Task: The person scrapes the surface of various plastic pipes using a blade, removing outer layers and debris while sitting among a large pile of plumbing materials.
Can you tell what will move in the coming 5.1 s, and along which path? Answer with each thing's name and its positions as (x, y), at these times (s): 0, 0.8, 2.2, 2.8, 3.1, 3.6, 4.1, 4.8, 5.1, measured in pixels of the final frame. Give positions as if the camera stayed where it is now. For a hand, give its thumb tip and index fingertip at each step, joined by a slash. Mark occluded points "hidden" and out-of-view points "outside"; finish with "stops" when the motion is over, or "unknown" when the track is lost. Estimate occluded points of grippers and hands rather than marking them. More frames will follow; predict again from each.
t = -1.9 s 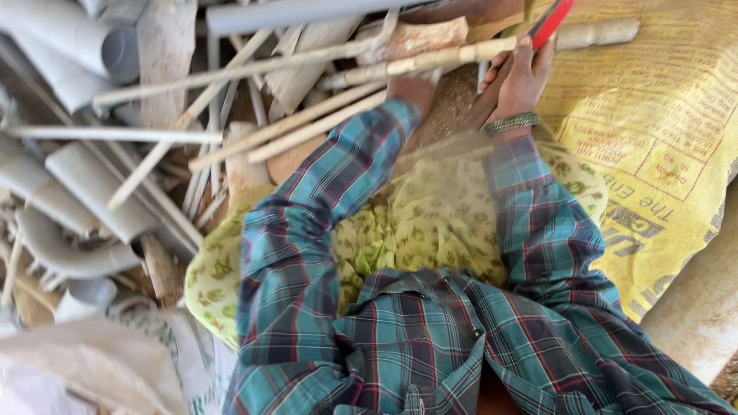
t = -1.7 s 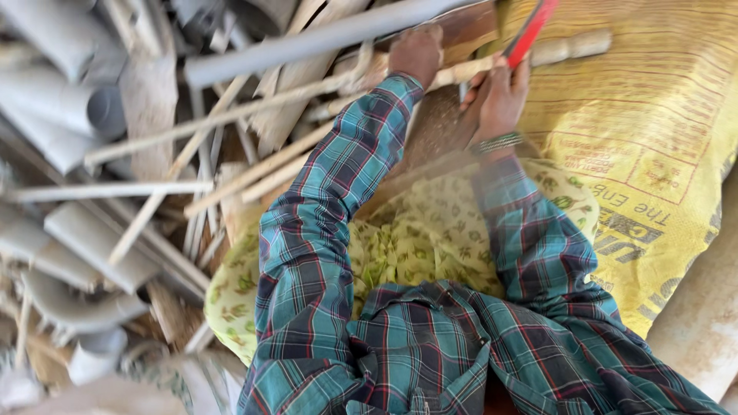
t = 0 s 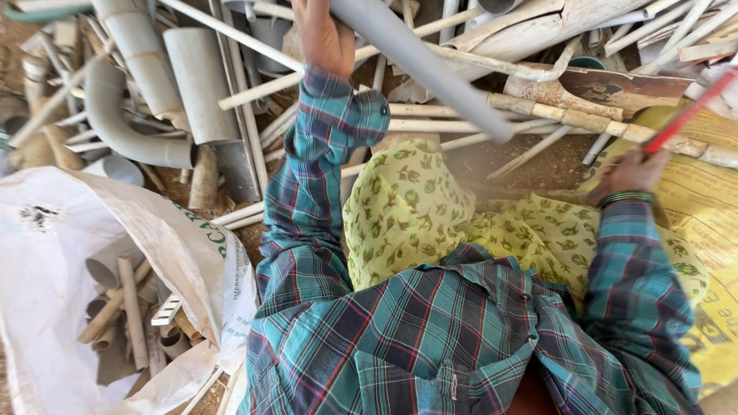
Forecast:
red blade with dark handle: (669, 130) (581, 122) (706, 116) (700, 126) (708, 146) (628, 155) (546, 111) (495, 69) (486, 67)
long narrow grey pipe: (386, 32) (270, 80) (136, 110) stops
broken brown-stained wide pipe: (594, 92) (594, 92) (594, 92) (581, 79) (586, 66) (523, 64) (455, 61) (429, 33) (424, 34)
left hand: outside (215, 93)/(223, 78) (574, 75)/(587, 70) (566, 83)/(562, 83) (550, 19)/(543, 20) unknown
right hand: (634, 151)/(646, 147) (566, 147)/(569, 148) (699, 122)/(697, 112) (689, 130)/(693, 117) (690, 152)/(708, 139) (606, 195)/(620, 171) (539, 149)/(552, 117) (498, 112)/(509, 80) (493, 111)/(499, 84)

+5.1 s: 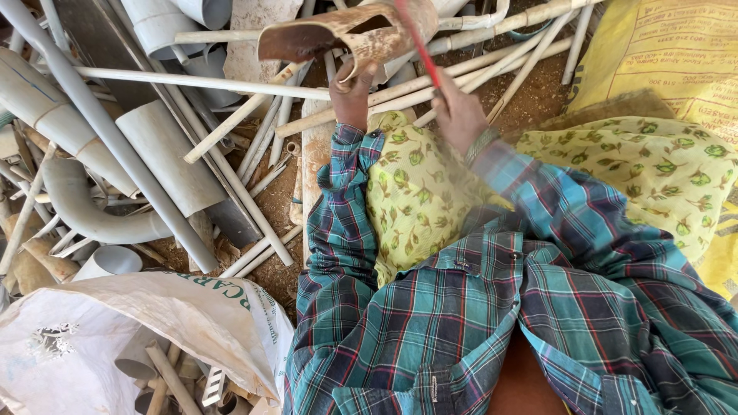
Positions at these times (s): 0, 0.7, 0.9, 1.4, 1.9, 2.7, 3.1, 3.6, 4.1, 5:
red blade with dark handle: (423, 52) (412, 43) (414, 47) (402, 51) (389, 33) (370, 50) (393, 45) (418, 39) hidden hidden
broken brown-stained wide pipe: (352, 35) (348, 39) (355, 43) (365, 61) (387, 70) (377, 39) (391, 48) (371, 49) (379, 45) (371, 48)
left hand: (374, 69)/(369, 58) (371, 72)/(370, 68) (379, 79)/(376, 74) (384, 89)/(386, 77) (423, 77)/(409, 75) (350, 89)/(354, 78) (358, 90)/(361, 81) (349, 97)/(350, 100) (356, 99)/(353, 113) (336, 99)/(345, 103)
right hand: (441, 94)/(440, 65) (433, 88)/(429, 47) (431, 93)/(427, 59) (430, 110)/(427, 72) (425, 120)/(424, 85) (410, 114)/(398, 65) (421, 109)/(407, 72) (427, 85)/(427, 50) (429, 67)/(426, 45) (440, 90)/(427, 67)

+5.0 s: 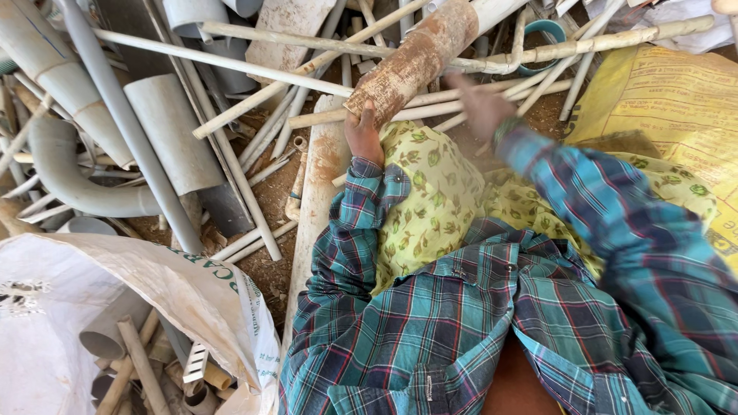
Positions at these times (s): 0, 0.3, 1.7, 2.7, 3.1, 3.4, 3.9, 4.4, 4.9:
red blade with dark handle: hidden hidden hidden (474, 39) (462, 47) (452, 53) hidden hidden hidden
broken brown-stained wide pipe: (413, 62) (414, 67) (408, 73) (407, 71) (401, 74) (415, 80) (420, 73) (420, 66) (424, 66)
left hand: (371, 103)/(377, 108) (370, 103)/(376, 116) (364, 113)/(369, 130) (364, 114)/(369, 126) (354, 112)/(360, 115) (373, 113)/(363, 109) (369, 102)/(379, 96) (365, 106)/(376, 97) (366, 107)/(374, 101)
right hand: (471, 110)/(462, 88) (451, 114)/(445, 82) (469, 111)/(468, 89) (482, 103)/(484, 67) (463, 117)/(457, 90) (467, 103)/(463, 71) (461, 120)/(450, 100) (483, 110)/(477, 79) (475, 87)/(479, 95)

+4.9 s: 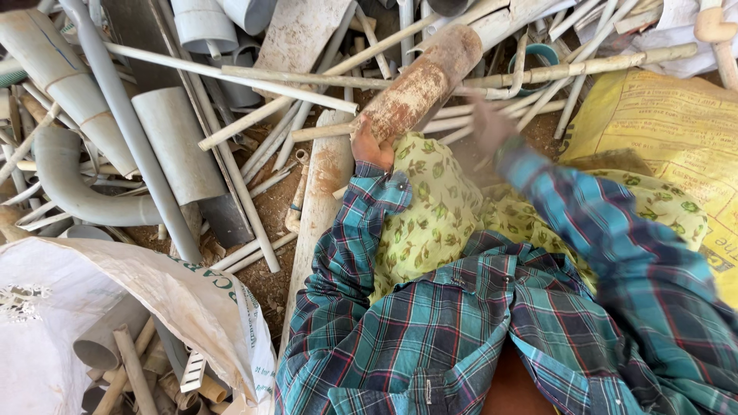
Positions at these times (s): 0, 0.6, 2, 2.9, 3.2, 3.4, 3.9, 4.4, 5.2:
red blade with dark handle: hidden hidden hidden hidden (457, 68) (447, 73) (424, 87) (410, 98) (436, 109)
broken brown-stained wide pipe: (420, 84) (417, 82) (401, 72) (403, 72) (402, 80) (404, 74) (377, 72) (379, 81) (404, 107)
left hand: (363, 122)/(371, 117) (376, 108)/(385, 104) (350, 128)/(358, 119) (353, 125)/(357, 118) (356, 127)/(356, 118) (356, 122)/(360, 114) (342, 95)/(343, 89) (325, 108)/(325, 104) (307, 138)/(312, 134)
right hand: (469, 106)/(473, 113) (470, 122)/(472, 93) (459, 126)/(445, 98) (470, 115)/(462, 87) (470, 112)/(464, 84) (459, 142)/(440, 113) (444, 131)/(442, 99) (429, 141)/(424, 114) (450, 140)/(449, 111)

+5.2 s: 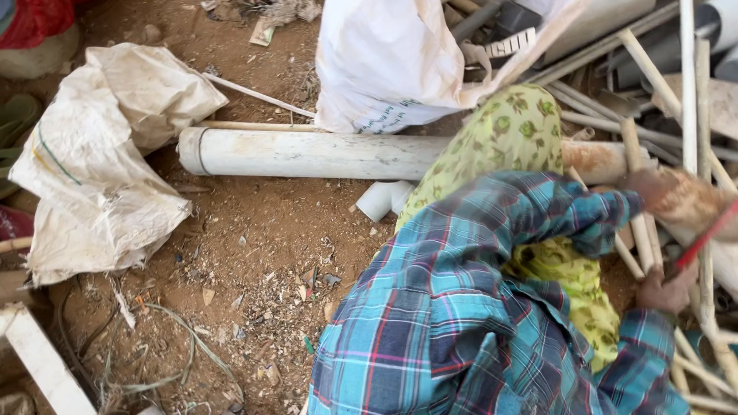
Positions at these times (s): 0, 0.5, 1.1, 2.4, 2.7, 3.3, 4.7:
red blade with dark handle: (700, 242) (696, 162) outside hidden hidden outside hidden
broken brown-stained wide pipe: (698, 205) (677, 113) (725, 153) outside outside outside outside
left hand: (630, 102)/(630, 106) (657, 105)/(651, 109) (671, 108)/(642, 115) (703, 106)/(666, 127) (718, 107)/(688, 122) (712, 111)/(684, 125) (696, 105)/(670, 122)
right hand: (657, 263)/(698, 256) (651, 204)/(700, 185) (716, 216)/outside outside (722, 224)/outside outside (701, 220)/(732, 214)

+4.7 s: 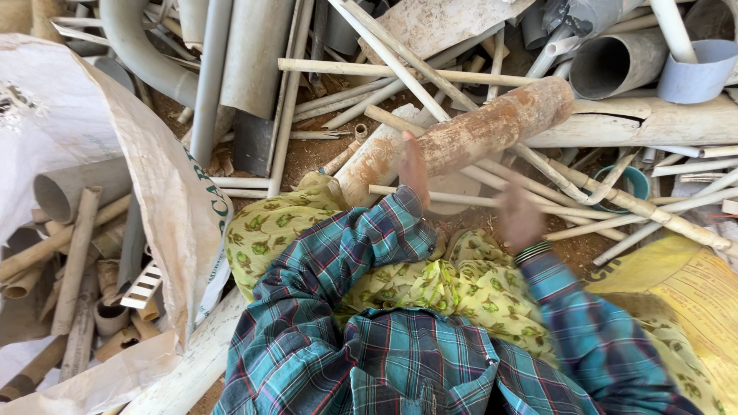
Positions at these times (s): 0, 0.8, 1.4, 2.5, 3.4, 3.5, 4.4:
broken brown-stained wide pipe: (490, 127) (487, 129) (485, 131) (517, 139) (496, 125) (488, 124) (502, 126)
left hand: (422, 137)/(426, 147) (423, 135)/(434, 148) (414, 137)/(429, 150) (472, 170)/(469, 162) (445, 143)/(445, 145) (441, 138)/(431, 148) (450, 149)/(452, 154)
right hand: (502, 196)/(516, 175) (516, 179)/(529, 160) (494, 202)/(493, 171) (558, 174)/(569, 153) (530, 176)/(543, 150) (544, 171)/(560, 147) (543, 173)/(561, 148)

